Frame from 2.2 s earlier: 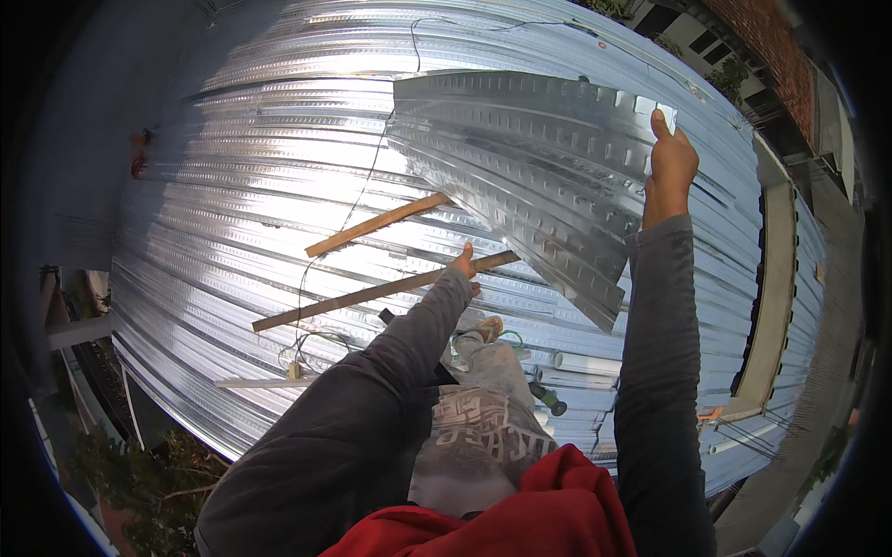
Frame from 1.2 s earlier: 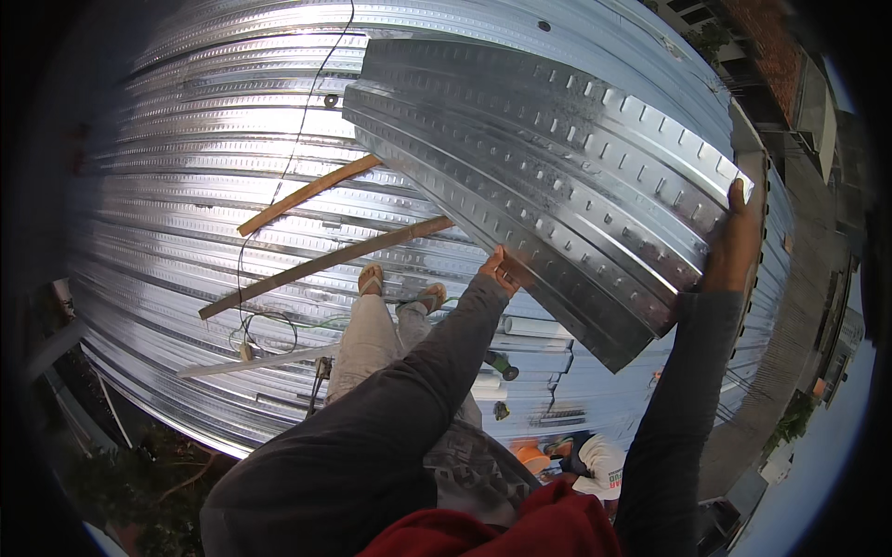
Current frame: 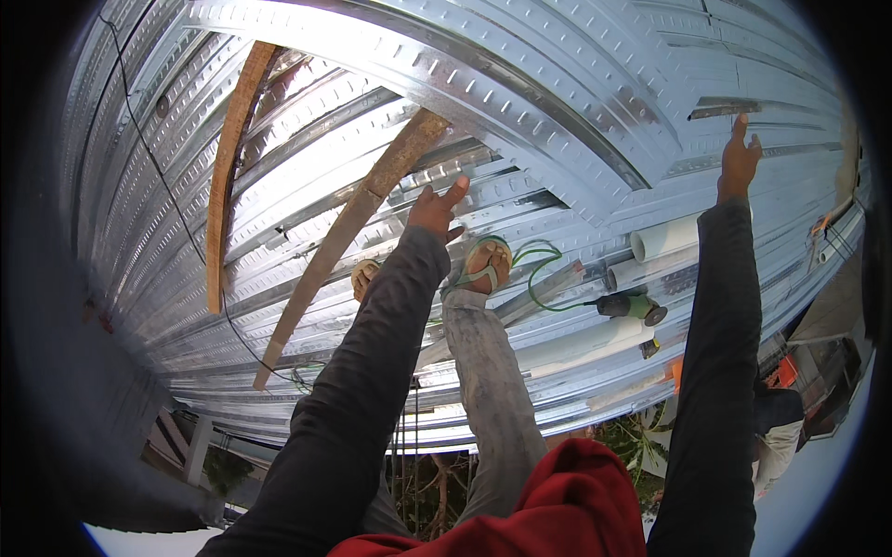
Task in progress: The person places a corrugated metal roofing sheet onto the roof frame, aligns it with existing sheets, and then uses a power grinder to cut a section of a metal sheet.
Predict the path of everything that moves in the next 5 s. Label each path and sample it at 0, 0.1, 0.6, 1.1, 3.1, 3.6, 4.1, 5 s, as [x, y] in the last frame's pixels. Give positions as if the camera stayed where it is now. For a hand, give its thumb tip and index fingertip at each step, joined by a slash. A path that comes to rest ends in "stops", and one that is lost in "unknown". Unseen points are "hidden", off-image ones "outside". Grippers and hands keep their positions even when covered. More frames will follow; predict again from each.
corrugated metal sheet piece: [481, 63] [481, 63] [481, 63] [492, 20] hidden hidden hidden [435, 36]
left hand: [465, 178]/[435, 189] [416, 220]/[394, 213] [280, 414]/[278, 412] [334, 384]/[326, 363] unknown
right hand: [742, 116]/[751, 138] [721, 156]/[732, 162] [498, 385]/[507, 381] [682, 141]/[657, 157] unknown

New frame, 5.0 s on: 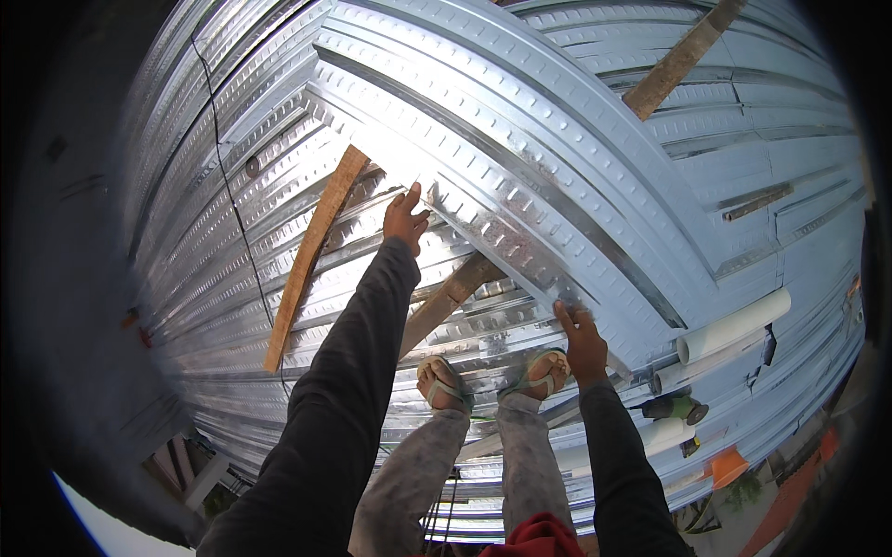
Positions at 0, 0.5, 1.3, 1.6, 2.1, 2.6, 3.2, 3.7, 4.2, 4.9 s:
corrugated metal sheet piece: [509, 156] [505, 137] stops
green corded angle grinder: [675, 408] [675, 408] [673, 404] [683, 421] [720, 442] [730, 464] [795, 437] [754, 225] [563, 69] [601, 111]
left hand: [413, 188]/[408, 194] [552, 227]/[601, 178] [542, 200]/[611, 156] [553, 208]/[619, 167] [546, 223]/[612, 178] [484, 246]/[458, 175] [487, 239]/[473, 172] [458, 225]/[458, 190] [555, 162]/[537, 136] [530, 164]/[527, 166]
right hand: [572, 334]/[560, 305] [597, 426]/[598, 423] [667, 392]/[662, 393] [669, 414]/[668, 416] [715, 438]/[719, 434] [720, 463]/[733, 458] [772, 442]/[791, 435] [733, 214]/[726, 202] [537, 45]/[554, 53] [598, 90]/[602, 94]

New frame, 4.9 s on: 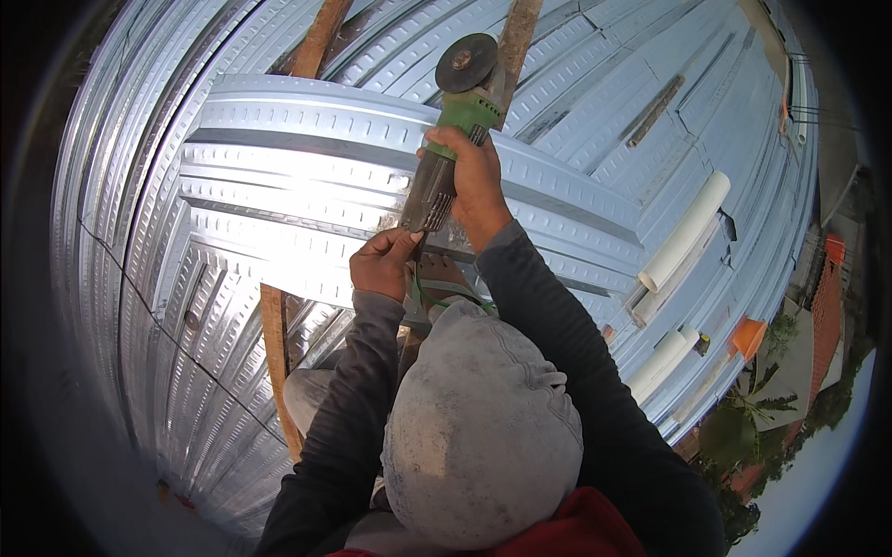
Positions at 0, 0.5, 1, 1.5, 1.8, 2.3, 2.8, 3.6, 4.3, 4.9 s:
green corded angle grinder: [454, 136] [551, 117] [433, 13] [242, 63] [241, 63] [240, 65] [241, 66] [235, 69] [244, 64] [249, 66]
left hand: [413, 231]/[413, 230] [425, 221]/[409, 208] [273, 184]/[241, 209] [276, 183]/[247, 203] [285, 172]/[249, 199] [291, 166]/[249, 192] stops
right hand: [439, 130]/[447, 124] [533, 117]/[537, 114] [431, 28]/[425, 7] [239, 75]/[247, 55] [239, 78]/[244, 53] [237, 81]/[243, 54] [238, 81]/[246, 53] [232, 84]/[241, 58] [242, 81]/[249, 54] [248, 80]/[256, 57]

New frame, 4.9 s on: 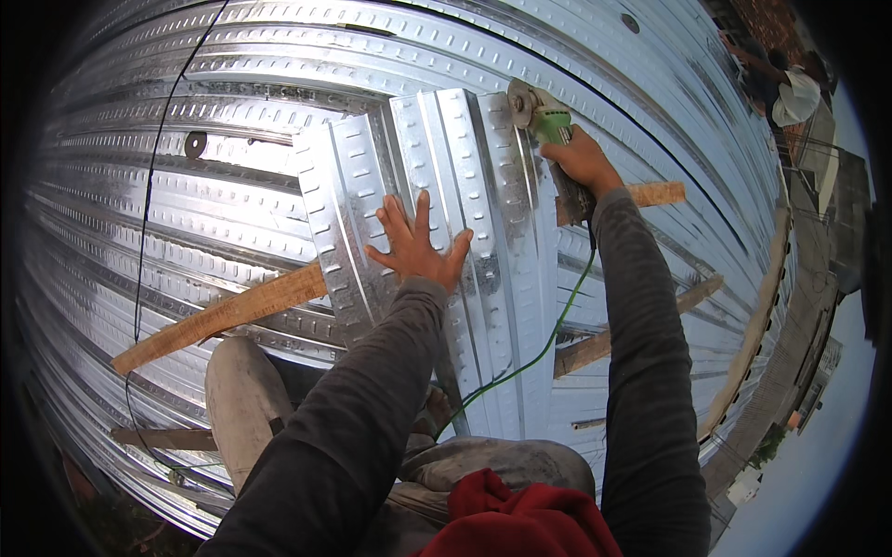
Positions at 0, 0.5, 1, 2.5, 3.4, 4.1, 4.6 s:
green corded angle grinder: [555, 136] [557, 144] [557, 150] [563, 182] [567, 190] [572, 204] [571, 215]
right hand: [546, 149]/[560, 135] [547, 157]/[564, 146] [548, 165]/[566, 152] [556, 194]/[571, 182] [558, 206]/[571, 183] [560, 217]/[575, 197] [561, 230]/[572, 207]

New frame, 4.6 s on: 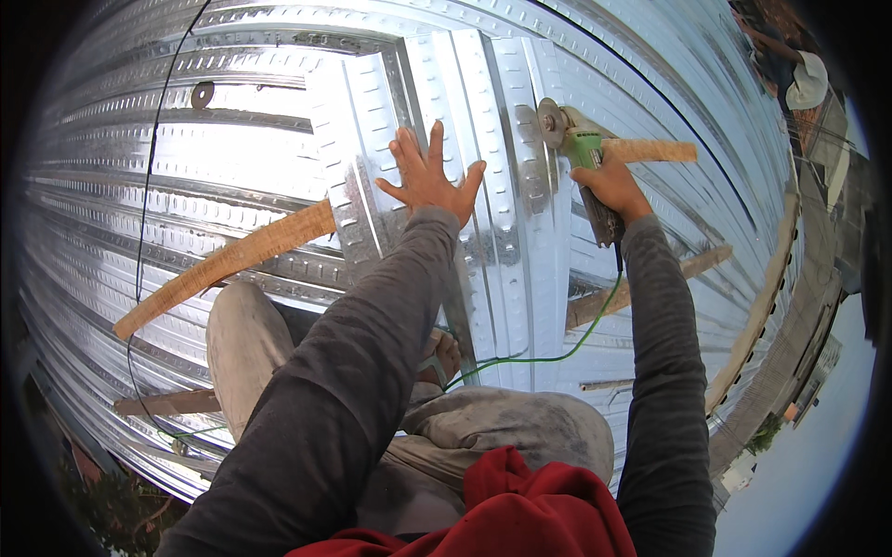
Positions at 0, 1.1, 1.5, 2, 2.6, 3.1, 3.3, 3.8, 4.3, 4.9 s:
green corded angle grinder: [587, 160] [587, 175] [590, 183] [589, 188] [591, 194] [588, 205] [588, 201] [589, 206] [589, 212] [586, 218]
right hand: [577, 173]/[588, 153] [578, 190]/[596, 168] [580, 201]/[593, 181] [579, 205]/[592, 190] [581, 213]/[595, 195] [581, 223]/[594, 204] [578, 219]/[593, 200] [578, 225]/[592, 205] [580, 231]/[594, 212] [578, 237]/[593, 219]

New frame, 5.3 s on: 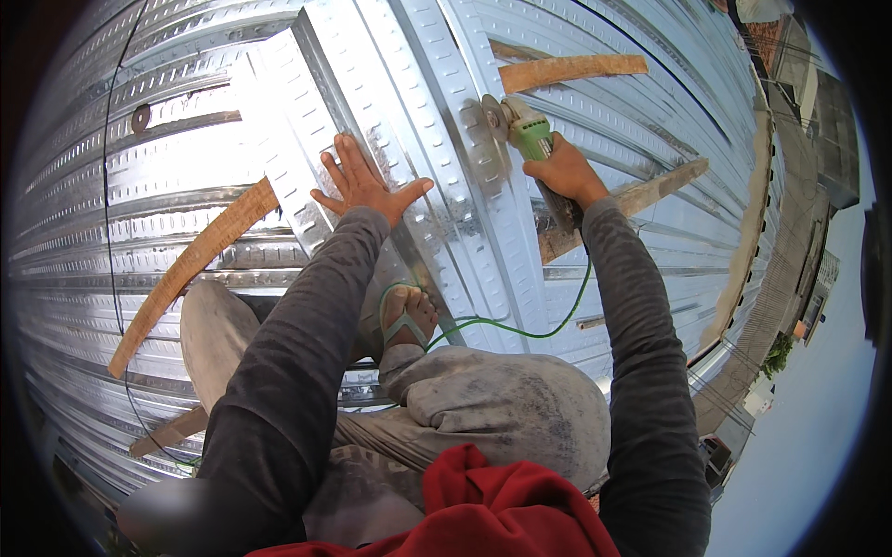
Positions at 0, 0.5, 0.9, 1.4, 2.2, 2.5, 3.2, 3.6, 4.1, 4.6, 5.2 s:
green corded angle grinder: [534, 148] [537, 154] [542, 165] [543, 169] [545, 178] [546, 184] [546, 196] [547, 200] [550, 207] [552, 216] [554, 222]
right hand: [531, 168]/[546, 148] [533, 175]/[546, 149] [537, 185]/[550, 159] [538, 188]/[552, 166] [540, 199]/[553, 178] [541, 205]/[554, 181] [543, 217]/[556, 192] [544, 220]/[558, 197] [546, 228]/[559, 206] [548, 237]/[561, 213] [549, 242]/[561, 213]

